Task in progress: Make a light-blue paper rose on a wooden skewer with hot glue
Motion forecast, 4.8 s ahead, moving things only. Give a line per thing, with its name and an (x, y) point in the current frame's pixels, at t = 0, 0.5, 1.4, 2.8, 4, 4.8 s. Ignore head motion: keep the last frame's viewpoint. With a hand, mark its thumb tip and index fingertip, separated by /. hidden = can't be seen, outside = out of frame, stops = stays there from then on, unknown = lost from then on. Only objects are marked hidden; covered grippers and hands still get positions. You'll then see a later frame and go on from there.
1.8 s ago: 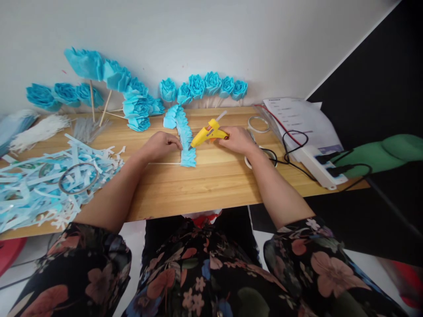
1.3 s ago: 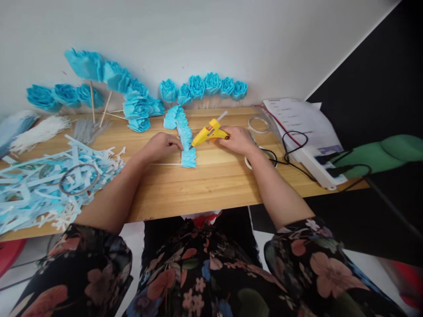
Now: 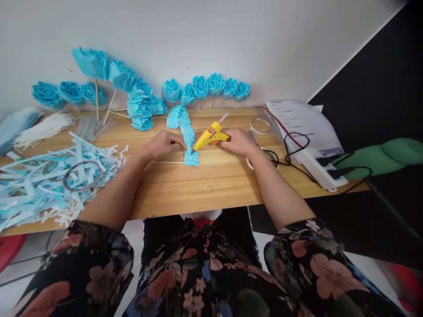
yellow hot glue gun: (211, 134) (211, 134) (212, 134) (215, 128) (212, 133) (229, 107)
right hand: (220, 143)/(217, 140) (220, 142)/(217, 138) (221, 143)/(217, 141) (220, 138)/(219, 134) (222, 141)/(217, 136) (225, 124)/(226, 124)

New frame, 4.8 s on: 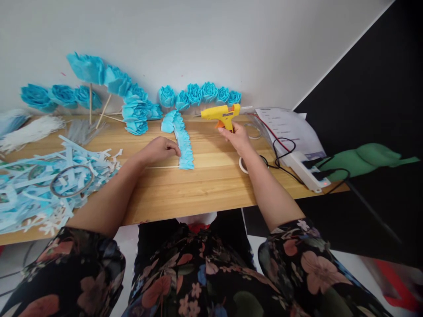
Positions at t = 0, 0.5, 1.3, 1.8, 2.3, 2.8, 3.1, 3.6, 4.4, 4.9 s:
yellow hot glue gun: (222, 114) (227, 108) (228, 105) (215, 116) (215, 117) (211, 140) (210, 142) (208, 143) (207, 145) (209, 141)
right hand: (218, 129)/(219, 129) (221, 128)/(223, 126) (228, 121)/(228, 125) (220, 130)/(220, 133) (219, 132)/(219, 134) (216, 131)/(221, 146) (215, 133)/(217, 146) (213, 133)/(220, 150) (213, 135)/(218, 149) (217, 131)/(220, 147)

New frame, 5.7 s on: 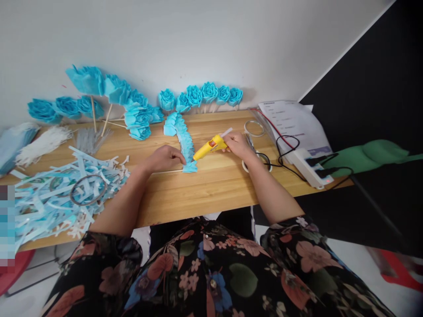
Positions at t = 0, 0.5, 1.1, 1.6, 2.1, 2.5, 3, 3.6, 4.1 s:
yellow hot glue gun: (211, 144) (212, 142) (209, 144) (210, 145) (214, 135) (210, 141) (210, 141) (213, 135) (209, 138)
left hand: (180, 160)/(184, 165) (179, 160)/(184, 165) (177, 156)/(183, 161) (177, 154)/(182, 158) (177, 154)/(183, 158) (177, 154)/(182, 158) (177, 154)/(182, 158) (176, 152)/(182, 155) (175, 150)/(182, 153)
right hand: (218, 135)/(223, 148) (220, 132)/(223, 146) (217, 135)/(222, 150) (218, 134)/(222, 149) (224, 128)/(224, 144) (217, 131)/(222, 148) (218, 131)/(222, 147) (223, 126)/(224, 144) (219, 129)/(221, 147)

